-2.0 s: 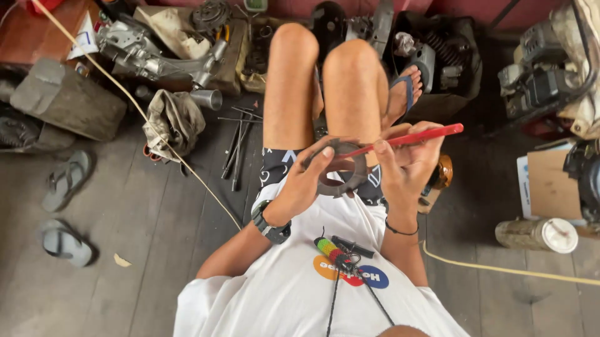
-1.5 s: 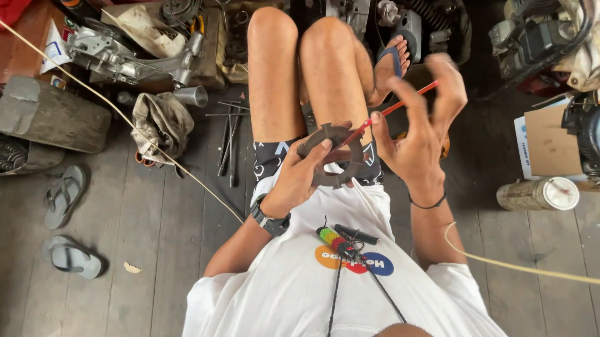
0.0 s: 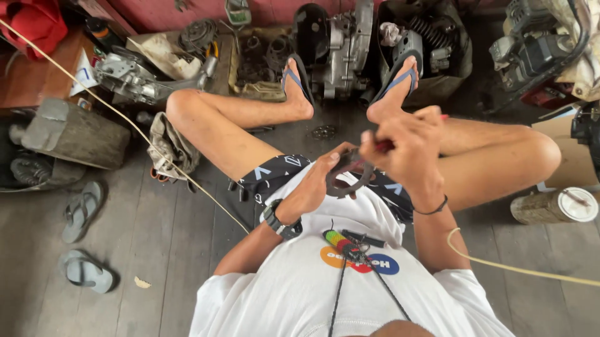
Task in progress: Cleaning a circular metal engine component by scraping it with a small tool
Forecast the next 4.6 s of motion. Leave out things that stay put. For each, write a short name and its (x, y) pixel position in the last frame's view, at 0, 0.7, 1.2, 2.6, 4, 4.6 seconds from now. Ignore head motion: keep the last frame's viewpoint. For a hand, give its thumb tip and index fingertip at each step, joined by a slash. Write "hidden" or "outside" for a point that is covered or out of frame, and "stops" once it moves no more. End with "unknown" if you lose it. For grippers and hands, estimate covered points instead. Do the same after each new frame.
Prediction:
ring-shaped metal clutch plate: (349, 172) (356, 172) (350, 174) (360, 167) (354, 178) (334, 175)
red toothbrush: (387, 145) (392, 151) (398, 146) (408, 143) (401, 149) (380, 139)
left hand: (335, 154)/(362, 157) (345, 156)/(370, 161) (338, 155)/(362, 160) (347, 150)/(372, 154) (332, 142)/(368, 155) (316, 155)/(339, 150)
right hand: (368, 126)/(388, 144) (382, 128)/(397, 143) (385, 122)/(401, 137) (391, 118)/(406, 139) (389, 131)/(404, 153) (367, 121)/(384, 144)

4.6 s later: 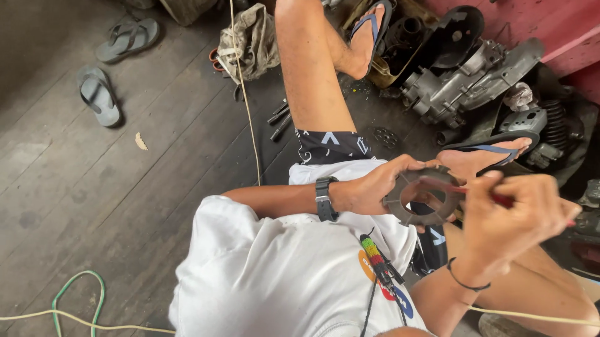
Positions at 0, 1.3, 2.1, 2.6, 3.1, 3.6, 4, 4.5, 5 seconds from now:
red toothbrush: (493, 198) (480, 200) (480, 197) (469, 198) (472, 196) (471, 202) (486, 204) (483, 206) (488, 204)
left hand: (422, 167)/(448, 179) (419, 163)/(447, 180) (420, 162)/(450, 173) (418, 162)/(447, 175) (418, 149)/(454, 172) (417, 148)/(456, 171) (423, 155)/(456, 172) (423, 152)/(457, 173) (420, 146)/(463, 177)
right hand: (493, 173)/(496, 206) (482, 173)/(482, 197) (483, 173)/(484, 202) (471, 174)/(474, 199) (481, 174)/(480, 201) (479, 177)/(480, 204) (493, 184)/(492, 209) (494, 183)/(488, 209) (493, 181)/(497, 207)

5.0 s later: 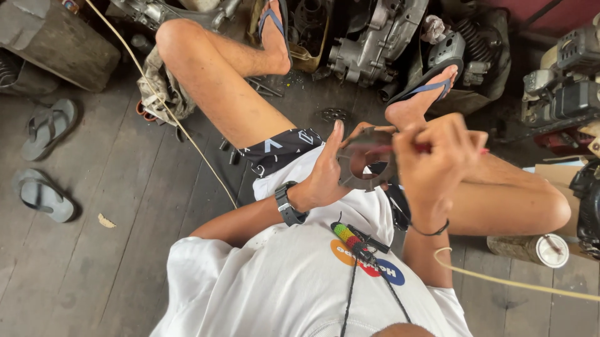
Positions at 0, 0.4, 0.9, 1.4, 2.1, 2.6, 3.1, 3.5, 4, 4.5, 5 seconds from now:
ring-shaped metal clutch plate: (367, 160) (367, 163) (360, 161) (355, 160) (360, 159) (363, 161) (364, 161) (362, 155) (360, 140) stops
red toothbrush: (419, 148) (422, 145) (422, 138) (419, 140) (405, 154) (407, 153) (413, 154) (407, 155) (420, 157) (381, 153) (374, 158)
left hand: (336, 121)/(388, 133) (332, 120)/(385, 133) (323, 117)/(375, 134) (315, 118)/(370, 130) (323, 117)/(376, 132) (332, 121)/(383, 130) (331, 118)/(385, 129) (329, 114)/(384, 122) (335, 118)/(379, 101) (342, 123)/(383, 105) (336, 116)/(378, 98)
right hand: (416, 124)/(426, 148) (410, 124)/(419, 148) (413, 121)/(419, 143) (404, 123)/(413, 146) (407, 127)/(411, 153) (407, 128)/(410, 152) (409, 131)/(414, 156) (407, 125)/(415, 152) (410, 154)/(421, 146) (380, 150)/(387, 146) (373, 157)/(377, 154)

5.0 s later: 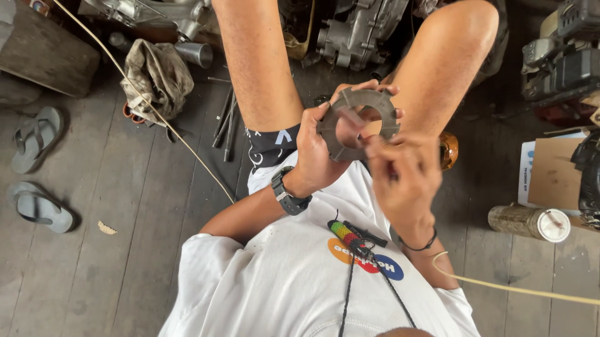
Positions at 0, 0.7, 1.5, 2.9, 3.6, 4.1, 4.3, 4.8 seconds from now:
ring-shaped metal clutch plate: (359, 125) (361, 126) (357, 125) (355, 125) (352, 131) (349, 131) (348, 130) (344, 128)
red toothbrush: (373, 148) (365, 152) (379, 149) (362, 153) (377, 146) (373, 144) (384, 135) (387, 131)
left hand: (330, 106)/(373, 84) (333, 108)/(378, 87) (328, 107)/(372, 84) (323, 110)/(366, 89) (319, 110)/(361, 97) (311, 97)/(362, 94) (315, 95)/(365, 94) (301, 100)/(351, 96)
right hand: (372, 147)/(376, 144) (370, 148)/(378, 150) (373, 145)/(382, 149) (367, 146)/(376, 152) (377, 141)/(379, 145) (372, 141)/(376, 145) (374, 139)/(377, 145) (377, 135)/(381, 143)

